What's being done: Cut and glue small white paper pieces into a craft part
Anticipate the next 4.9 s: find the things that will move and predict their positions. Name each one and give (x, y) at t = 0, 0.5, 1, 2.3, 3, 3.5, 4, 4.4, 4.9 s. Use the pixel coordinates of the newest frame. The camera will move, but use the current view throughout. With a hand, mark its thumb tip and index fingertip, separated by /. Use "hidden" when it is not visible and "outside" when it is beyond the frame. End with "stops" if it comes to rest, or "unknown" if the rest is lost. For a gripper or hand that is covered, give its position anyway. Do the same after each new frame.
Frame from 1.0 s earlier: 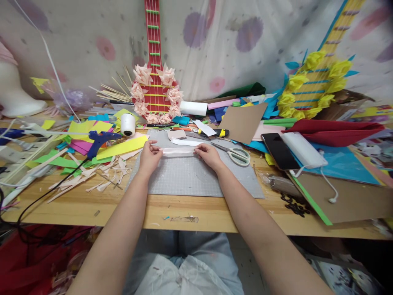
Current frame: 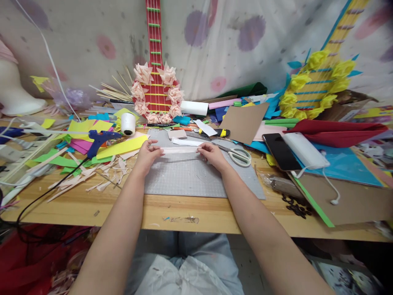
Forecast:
white paper strip: (180, 151) (178, 147) (180, 151) (184, 165) (182, 157) (184, 159) stops
left hand: (164, 150)/(157, 142) (161, 145)/(155, 140) (166, 148)/(162, 140) (182, 156)/(182, 150) (180, 152)/(173, 147) (181, 154)/(176, 148) (180, 153)/(177, 142) stops
right hand: (198, 149)/(198, 150) (196, 148)/(197, 150) (197, 145)/(196, 146) (188, 154)/(184, 153) (187, 149)/(188, 150) (183, 149)/(186, 150) (184, 152)/(185, 153) stops

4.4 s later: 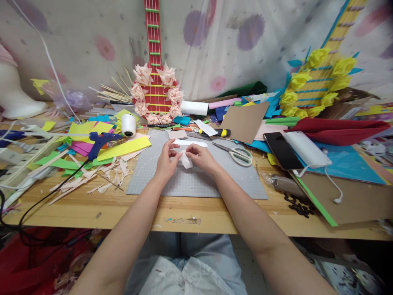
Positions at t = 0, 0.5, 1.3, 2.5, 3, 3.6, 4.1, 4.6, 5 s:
white paper strip: (185, 161) (186, 162) (186, 163) (181, 156) (183, 157) (181, 155) (181, 156) (181, 152) (181, 153)
left hand: (182, 154)/(176, 139) (182, 155)/(177, 142) (183, 156)/(178, 145) (179, 154)/(172, 146) (183, 156)/(174, 144) (178, 154)/(172, 146) (176, 153)/(169, 146) (175, 152)/(165, 149) (177, 152)/(165, 150)

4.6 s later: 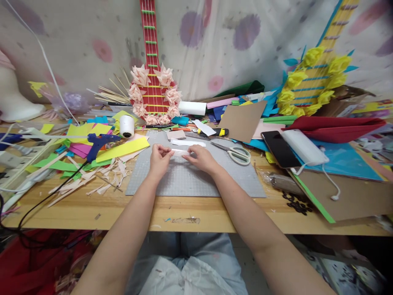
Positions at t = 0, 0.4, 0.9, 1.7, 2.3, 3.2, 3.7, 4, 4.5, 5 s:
white paper strip: (179, 152) (179, 153) (178, 150) (179, 150) (180, 151) (182, 153) (180, 153) (177, 151) (164, 144) (159, 146)
white-handled scissors: (231, 152) (231, 152) (231, 152) (231, 152) (231, 152) (231, 152) (231, 152) (231, 152) (230, 150) (200, 145)
left hand: (173, 152)/(163, 150) (175, 152)/(163, 150) (172, 150)/(161, 150) (174, 151)/(163, 151) (174, 152)/(164, 151) (182, 155)/(176, 147) (181, 154)/(173, 149) (176, 152)/(167, 149) (162, 149)/(161, 146) (157, 150)/(156, 146)
right hand: (183, 156)/(187, 156) (183, 155)/(187, 157) (181, 151)/(186, 142) (186, 146)/(191, 143) (188, 146)/(194, 145) (188, 149)/(191, 147) (187, 149)/(189, 147) (193, 146)/(196, 144) (235, 155)/(233, 152) (194, 145)/(196, 149)

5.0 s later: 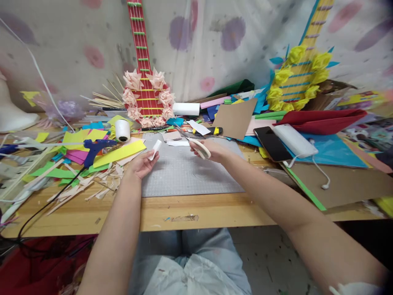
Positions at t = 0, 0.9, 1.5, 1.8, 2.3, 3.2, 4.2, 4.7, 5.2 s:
white paper strip: (155, 148) (154, 148) (154, 148) (155, 148) (160, 147) (156, 146) (156, 141) (157, 139) (152, 142)
white-handled scissors: (194, 144) (178, 151) (177, 152) (174, 152) (175, 149) (211, 141) (214, 141) (213, 141) (225, 145)
left hand: (153, 152)/(152, 148) (151, 152)/(150, 148) (152, 152)/(150, 148) (153, 152)/(152, 148) (157, 151)/(156, 149) (156, 148)/(147, 147) (151, 145)/(144, 141) (151, 143)/(145, 136) (166, 139)/(163, 132)
right hand: (189, 145)/(192, 148) (179, 141)/(177, 164) (177, 143)/(176, 167) (177, 142)/(174, 165) (178, 140)/(172, 160) (207, 144)/(212, 145) (211, 146)/(214, 147) (210, 146)/(214, 147) (225, 149)/(228, 149)

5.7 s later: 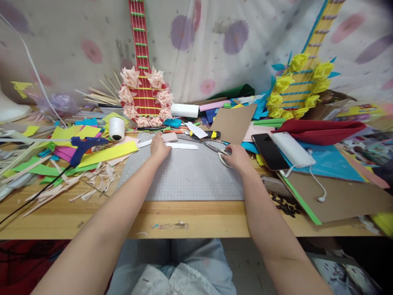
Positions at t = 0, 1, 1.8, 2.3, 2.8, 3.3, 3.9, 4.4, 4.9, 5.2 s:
white paper strip: (181, 146) (179, 150) stops
left hand: (171, 147)/(163, 134) (166, 148)/(165, 142) (173, 157)/(171, 140) (168, 155)/(166, 142) (167, 154)/(164, 140) (165, 157)/(161, 137) (163, 159)/(162, 140) stops
right hand: (224, 155)/(225, 150) (190, 153)/(186, 140) (193, 155)/(185, 148) (192, 157)/(186, 146) (194, 155)/(189, 147) (194, 156)/(189, 141) (197, 155)/(194, 145) (197, 152)/(193, 146) (197, 154)/(192, 145) (196, 153)/(190, 145)

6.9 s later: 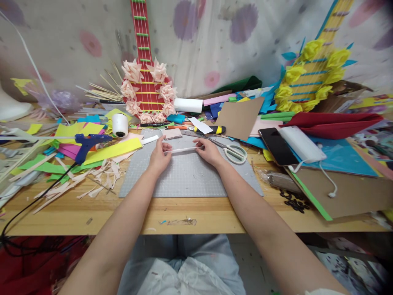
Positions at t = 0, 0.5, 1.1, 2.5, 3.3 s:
white paper strip: (183, 150) (183, 150) (183, 150) (180, 150) (168, 152)
left hand: (170, 153)/(166, 136) (169, 153)/(165, 136) (169, 152)/(164, 137) (195, 159)/(196, 150) (164, 145)/(166, 140)
right hand: (198, 149)/(193, 143) (197, 149)/(194, 142) (198, 149)/(195, 142) (197, 144)/(192, 141) (180, 157)/(176, 149)

